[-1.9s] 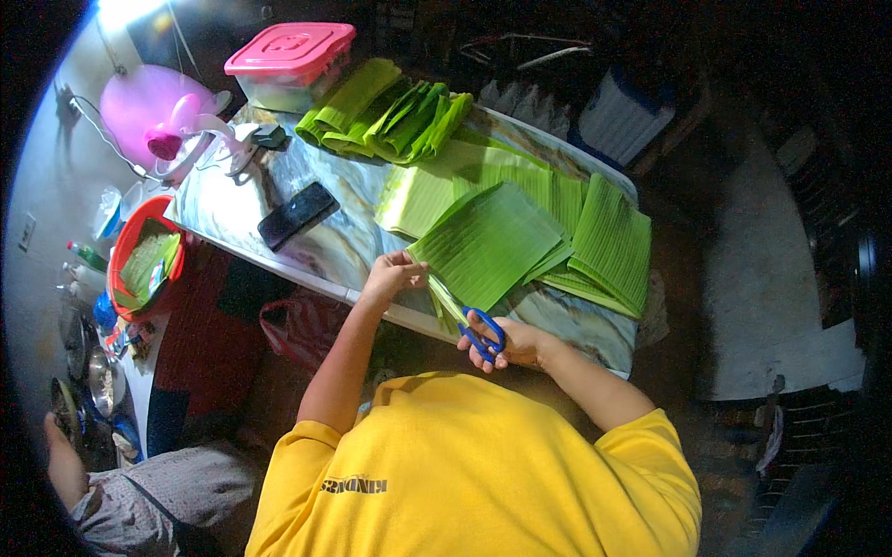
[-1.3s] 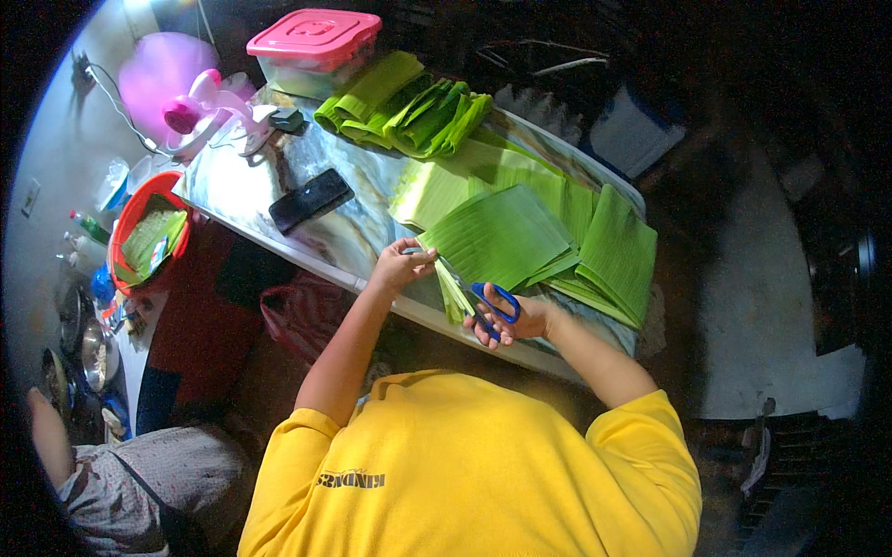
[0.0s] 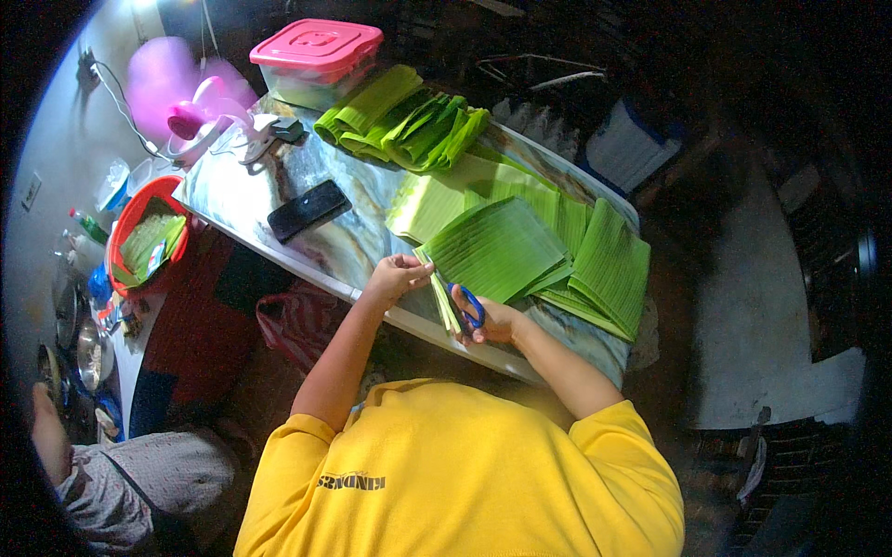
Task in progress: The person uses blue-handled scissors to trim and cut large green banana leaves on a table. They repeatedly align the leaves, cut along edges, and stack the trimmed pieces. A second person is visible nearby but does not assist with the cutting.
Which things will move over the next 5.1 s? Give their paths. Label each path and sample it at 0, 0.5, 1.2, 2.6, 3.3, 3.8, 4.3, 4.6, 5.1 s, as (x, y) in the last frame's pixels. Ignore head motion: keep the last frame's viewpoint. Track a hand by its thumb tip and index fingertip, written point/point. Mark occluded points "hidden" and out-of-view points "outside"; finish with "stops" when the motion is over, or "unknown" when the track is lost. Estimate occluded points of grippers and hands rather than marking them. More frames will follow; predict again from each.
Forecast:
blue-handled scissors: (460, 299) (461, 295) (516, 314) (500, 371) (489, 370) (492, 362) (482, 371) (479, 372) (477, 366)
pale leaf edge trimmings: (443, 301) (443, 301) (350, 368) hidden hidden hidden hidden hidden hidden
left hand: (429, 266)/(418, 267) (429, 263)/(419, 268) (343, 334)/(339, 331) (440, 312)/(446, 312) (423, 329)/(437, 321) (426, 332)/(435, 322) (427, 326)/(437, 314) (423, 331)/(431, 322) (423, 331)/(430, 322)
right hand: (461, 293)/(451, 323) (459, 282)/(451, 316) (520, 315)/(508, 330) (505, 376)/(496, 388) (494, 371)/(486, 393) (496, 362)/(488, 384) (491, 383)/(484, 394) (486, 377)/(476, 395) (483, 364)/(472, 388)

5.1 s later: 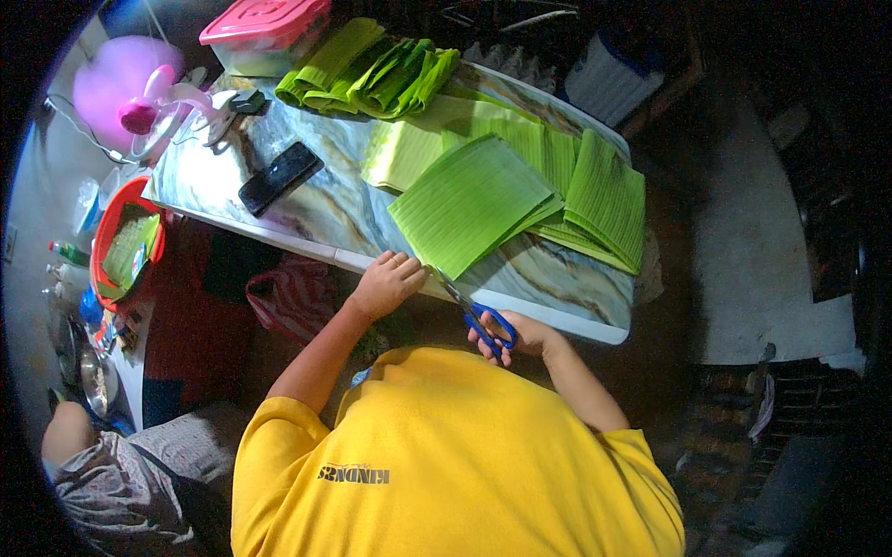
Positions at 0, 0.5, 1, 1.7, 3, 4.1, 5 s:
blue-handled scissors: (477, 313) (475, 306) (473, 302) (469, 298) (459, 287) (453, 275) (600, 284)
left hand: (416, 284)/(421, 273) (415, 284)/(421, 272) (415, 285)/(424, 270) (414, 283)/(421, 271) (414, 280)/(420, 270) (417, 291)/(423, 280) (387, 237)/(385, 225)
right hand: (484, 311)/(475, 337) (482, 305)/(479, 332) (478, 300)/(477, 329) (474, 297)/(467, 329) (460, 274)/(459, 312) (446, 278)/(454, 299) (550, 270)/(561, 257)

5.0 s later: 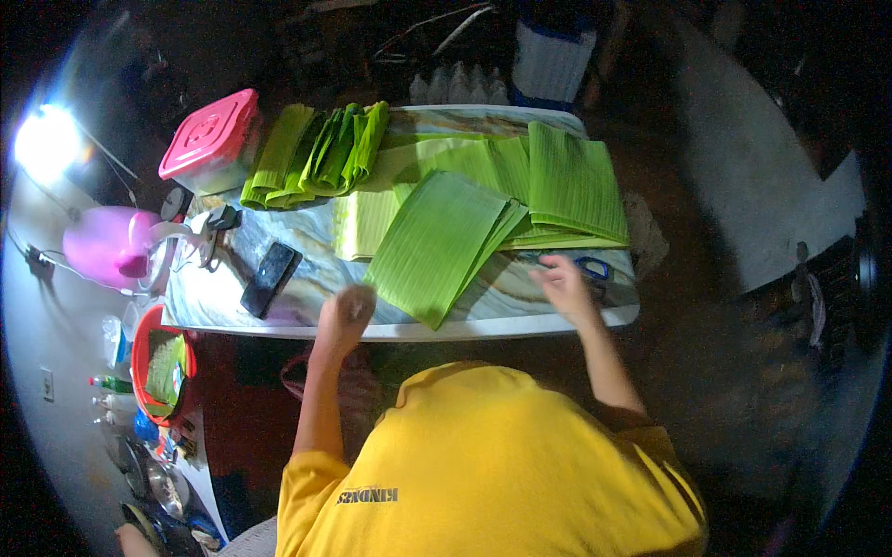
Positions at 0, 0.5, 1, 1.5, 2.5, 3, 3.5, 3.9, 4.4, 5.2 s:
stack of cut banana leaf sheets: (439, 246) (432, 238) (436, 202) (442, 200) (452, 275) (447, 277) (443, 277) (445, 276) (443, 273) (450, 269)
left hand: (373, 303)/(369, 293) (414, 239)/(402, 227) (416, 229)/(410, 207) (447, 253)/(433, 236) (431, 290)/(425, 269) (424, 290)/(419, 267) (419, 296)/(409, 268) (416, 294)/(405, 270) (420, 292)/(409, 269) (428, 283)/(425, 253)
right hand: (533, 277)/(542, 259) (451, 253)/(461, 254) (461, 232)/(466, 215) (476, 252)/(487, 232) (492, 212)/(497, 198) (475, 197)/(487, 194) (479, 210)/(480, 203) (514, 177)/(510, 174) (523, 370)/(499, 344) (480, 293)/(480, 264)

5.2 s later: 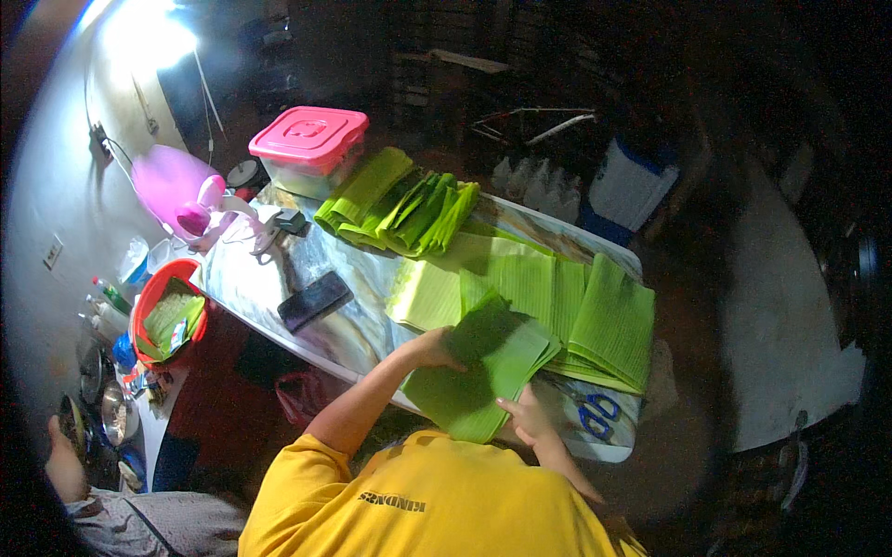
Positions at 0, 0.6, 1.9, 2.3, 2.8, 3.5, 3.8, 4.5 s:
blue-handled scissors: (592, 411) (592, 411) (592, 411) (592, 411) (592, 411) (584, 414) (566, 426) (534, 412)
stack of cut banana leaf sheets: (484, 365) (495, 330) (458, 210) (452, 219) stops
long folded banana leaf: (560, 302) (560, 302) (560, 302) (563, 319) (559, 314) (538, 322) stops
left hand: (457, 367)/(465, 339) (471, 359)/(479, 319) (441, 256)/(443, 242) (472, 340)/(451, 324) (465, 321)/(454, 312) (443, 364)/(443, 361) (448, 363)/(452, 357) (445, 367)/(448, 353)
right hand: (501, 396)/(510, 370) (480, 384)/(513, 336) (550, 423)/(550, 411) (591, 380)/(608, 349) (595, 373)/(610, 345) (589, 435)/(599, 418) (569, 452)/(581, 437) (540, 425)/(523, 431)

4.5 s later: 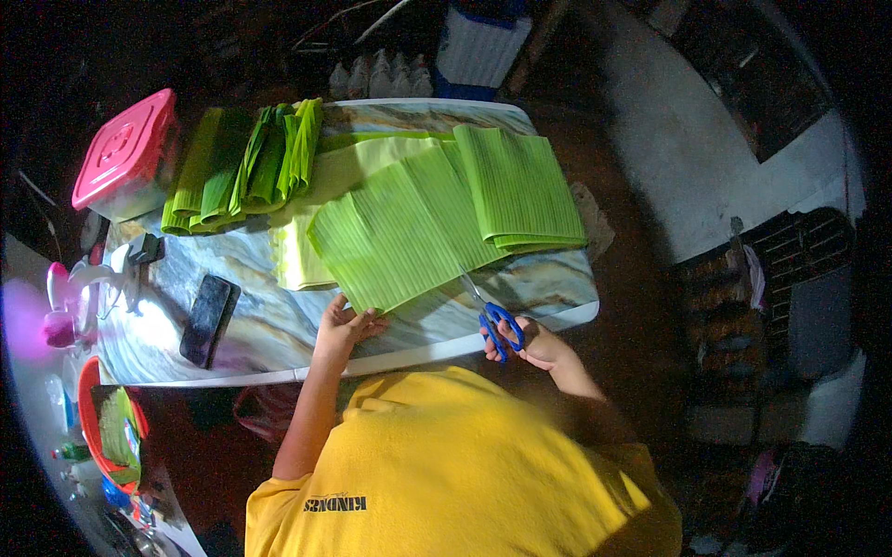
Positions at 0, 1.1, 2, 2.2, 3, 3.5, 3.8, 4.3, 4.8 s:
blue-handled scissors: (492, 315) (482, 314) (508, 281) (463, 223) (454, 221) (460, 220) (501, 256) (502, 309) (494, 313)
long folded banana leaf: (446, 212) (447, 214) (451, 213) (457, 203) (493, 199) stops
single square banana leaf piece: hidden hidden hidden hidden (312, 283) (328, 161) (323, 132) (344, 232) (344, 232)
left hand: (371, 310)/(366, 292) (368, 308)/(358, 292) (370, 291)/(364, 286) (371, 287)/(363, 278) (270, 335)/(261, 324) (189, 149)/(159, 98) (270, 200)/(257, 184) (430, 294)/(419, 273) (441, 295)/(441, 281)
right hand: (502, 322)/(486, 333) (491, 321)/(474, 328) (513, 284)/(498, 293) (451, 235)/(452, 236) (439, 231)/(442, 234) (447, 228)/(449, 228) (499, 261)/(484, 274) (506, 309)/(491, 332) (489, 318)/(485, 331)

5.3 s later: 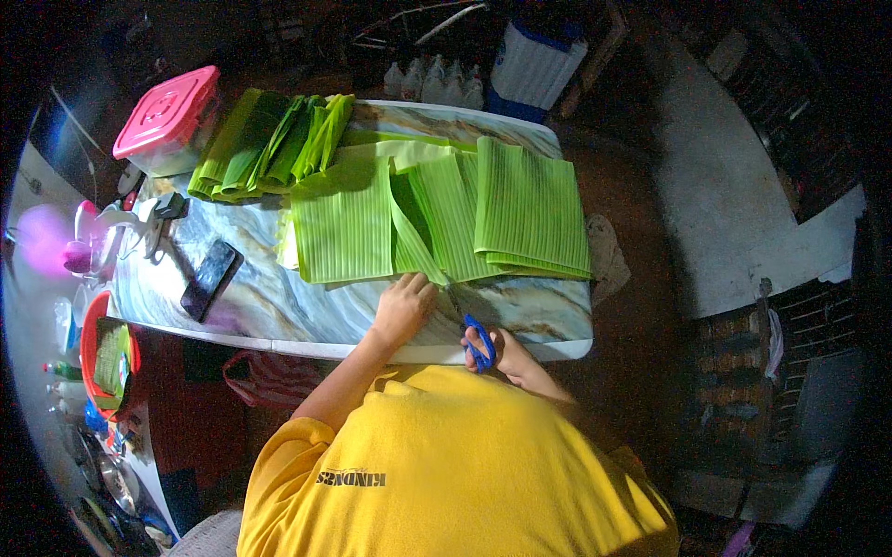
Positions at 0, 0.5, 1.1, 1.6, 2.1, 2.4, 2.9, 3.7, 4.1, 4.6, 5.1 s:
long folded banana leaf: (492, 213) (492, 213) (492, 213) (492, 213) (492, 213) (492, 213) (492, 213) (506, 208) (452, 201) (423, 209) (423, 211)
narrow green banana leaf strip: (417, 246) (417, 246) (417, 246) (417, 246) (418, 257) (417, 259) (317, 418) hidden hidden hidden hidden
left hand: (431, 302)/(431, 290) (432, 302)/(432, 291) (432, 304)/(433, 290) (431, 303)/(432, 290) (430, 300)/(427, 293) (424, 303)/(424, 296) (274, 380)/(268, 368) (454, 249)/(439, 248) (319, 224)/(311, 226) (309, 243)/(299, 248) (306, 241)/(297, 246)
right hand: (472, 329)/(466, 345) (470, 328)/(463, 346) (467, 327)/(465, 352) (465, 322)/(462, 344) (462, 325)/(465, 342) (459, 323)/(463, 335) (479, 338)/(484, 313) (574, 207)/(569, 221) (517, 250)/(514, 226) (508, 260)/(492, 229) (457, 280)/(450, 242)

